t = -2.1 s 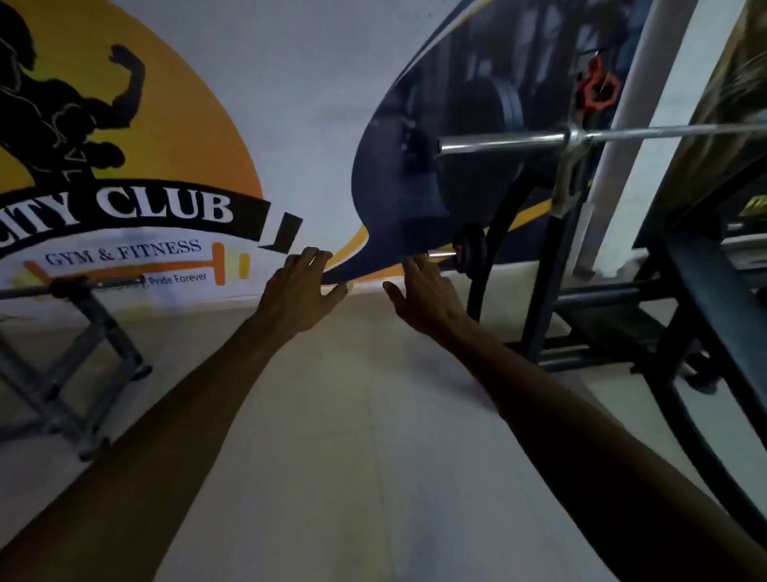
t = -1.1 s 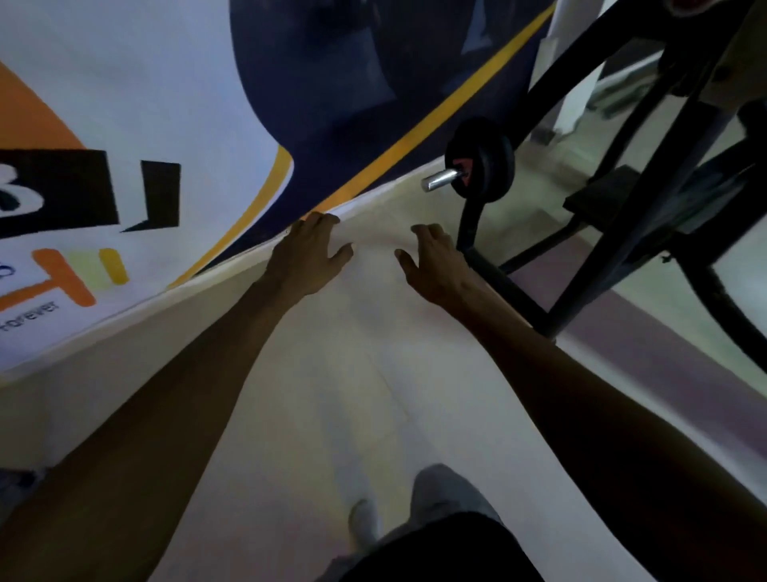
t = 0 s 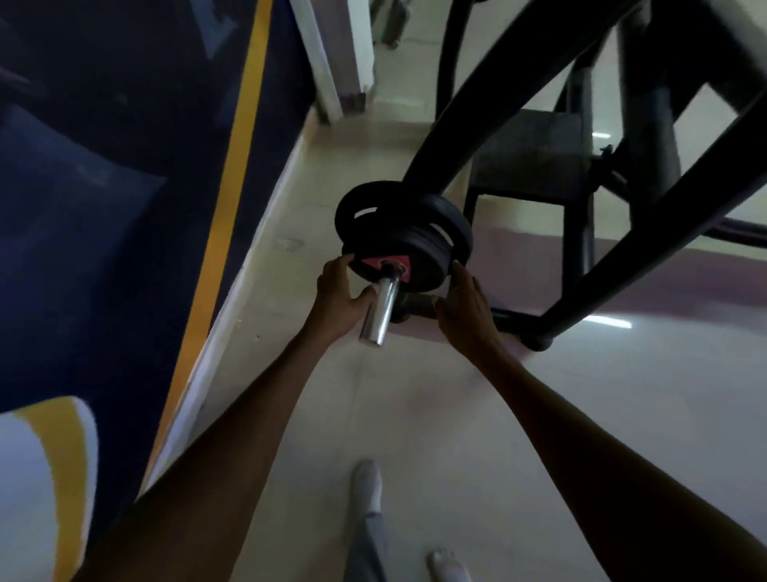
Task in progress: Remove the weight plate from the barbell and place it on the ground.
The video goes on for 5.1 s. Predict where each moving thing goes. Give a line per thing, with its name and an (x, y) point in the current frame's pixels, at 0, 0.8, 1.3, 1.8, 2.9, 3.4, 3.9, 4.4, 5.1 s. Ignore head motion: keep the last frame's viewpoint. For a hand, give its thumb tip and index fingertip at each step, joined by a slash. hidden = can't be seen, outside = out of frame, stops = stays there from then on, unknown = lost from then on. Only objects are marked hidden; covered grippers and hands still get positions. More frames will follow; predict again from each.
small black weight plate with red triangle: (389, 262) (388, 285) (367, 371) (409, 488) hidden hidden hidden hidden hidden
left hand: (371, 292)/(350, 260) (355, 287)/(343, 259) (334, 379)/(319, 364) (354, 554)/(319, 466) unknown
right hand: (442, 309)/(444, 281) (407, 308)/(429, 284) (407, 388)/(413, 371) (475, 536)/(510, 485) unknown

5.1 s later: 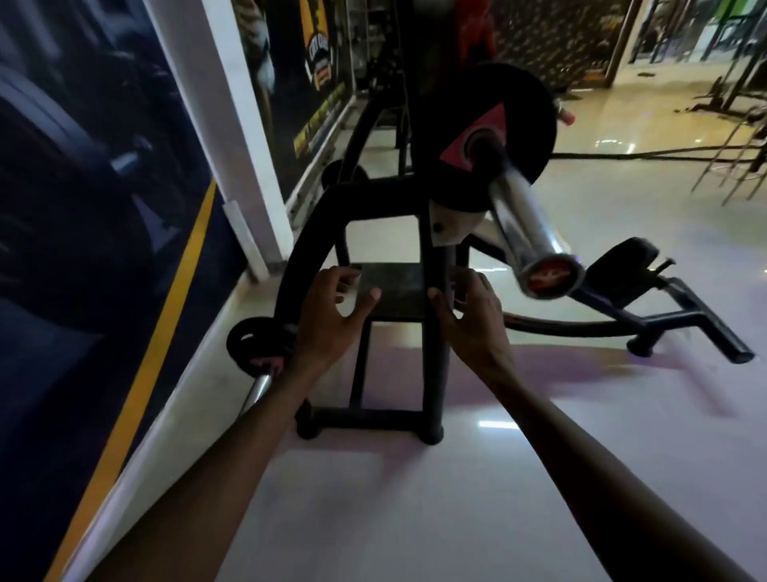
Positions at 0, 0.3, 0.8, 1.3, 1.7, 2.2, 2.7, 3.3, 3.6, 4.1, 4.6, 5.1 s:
small black weight plate with red triangle: (267, 359) (267, 359) (267, 359) (266, 355) (265, 365) (250, 406) (231, 450) (278, 522) (407, 497) (579, 299) (554, 259) (507, 165)
left hand: (374, 293)/(358, 280) (261, 365)/(249, 357) (215, 387)/(210, 374) (245, 369)/(237, 347) (248, 372)/(238, 351) (227, 415)/(218, 399) (207, 459)/(196, 441) (220, 530)/(216, 455) (344, 515)/(307, 406) (528, 293)/(464, 192) (505, 254)/(446, 174) (472, 165)/(439, 101)
right hand: (436, 293)/(446, 285) (321, 360)/(335, 340) (255, 385)/(263, 371) (284, 366)/(294, 344) (281, 371)/(291, 351) (268, 410)/(277, 395) (256, 453)/(264, 434) (317, 538)/(359, 484) (477, 510)/(559, 451) (653, 295)/(752, 208) (617, 248)/(693, 170) (560, 169)/(600, 91)

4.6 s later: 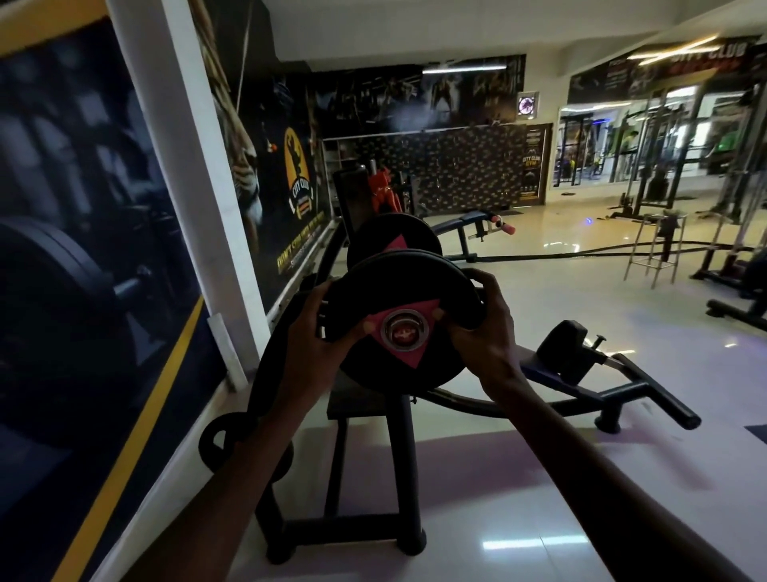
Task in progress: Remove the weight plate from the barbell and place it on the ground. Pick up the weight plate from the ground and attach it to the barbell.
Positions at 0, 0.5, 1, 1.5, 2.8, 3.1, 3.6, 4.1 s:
small black weight plate with red triangle: (404, 324) (394, 274) (392, 256) (394, 259) hidden hidden hidden hidden
left hand: (372, 322)/(340, 282) (372, 275)/(348, 241) (372, 256)/(353, 226) (371, 276)/(358, 256) outside/(750, 425) outside outside outside
right hand: (437, 315)/(461, 272) (428, 274)/(437, 232) (418, 253)/(428, 218) (420, 273)/(437, 240) outside outside outside outside

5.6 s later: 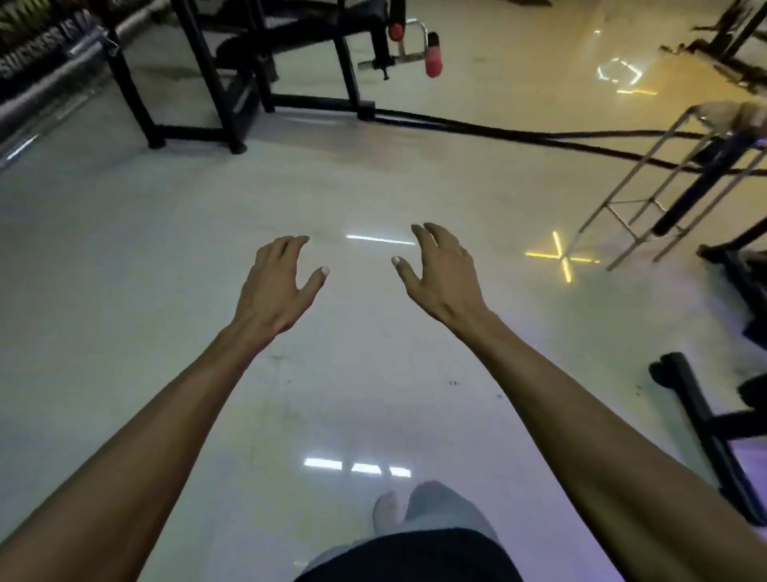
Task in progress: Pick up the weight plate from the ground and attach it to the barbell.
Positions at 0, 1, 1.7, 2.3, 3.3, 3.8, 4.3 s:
left hand: (323, 268)/(304, 240) (20, 64)/outside outside outside outside outside outside
right hand: (401, 259)/(418, 230) (64, 40)/(64, 25) outside outside outside outside outside

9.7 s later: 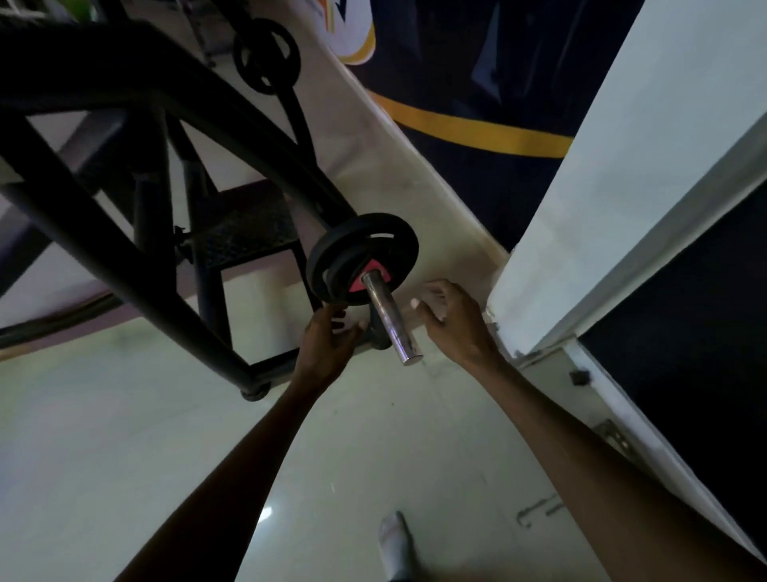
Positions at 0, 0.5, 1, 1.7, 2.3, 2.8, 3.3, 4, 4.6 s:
small black weight plate with red triangle: (368, 272) (369, 267) (375, 279) (423, 380) (399, 544) hidden hidden hidden outside
left hand: (360, 326)/(346, 306) (355, 292)/(330, 276) (361, 296)/(331, 287) (396, 401)/(375, 388) outside/(276, 567) unknown
right hand: (416, 302)/(424, 290) (392, 265)/(403, 242) (396, 281)/(406, 258) (449, 376)/(456, 350) (448, 524)/(458, 435) unknown

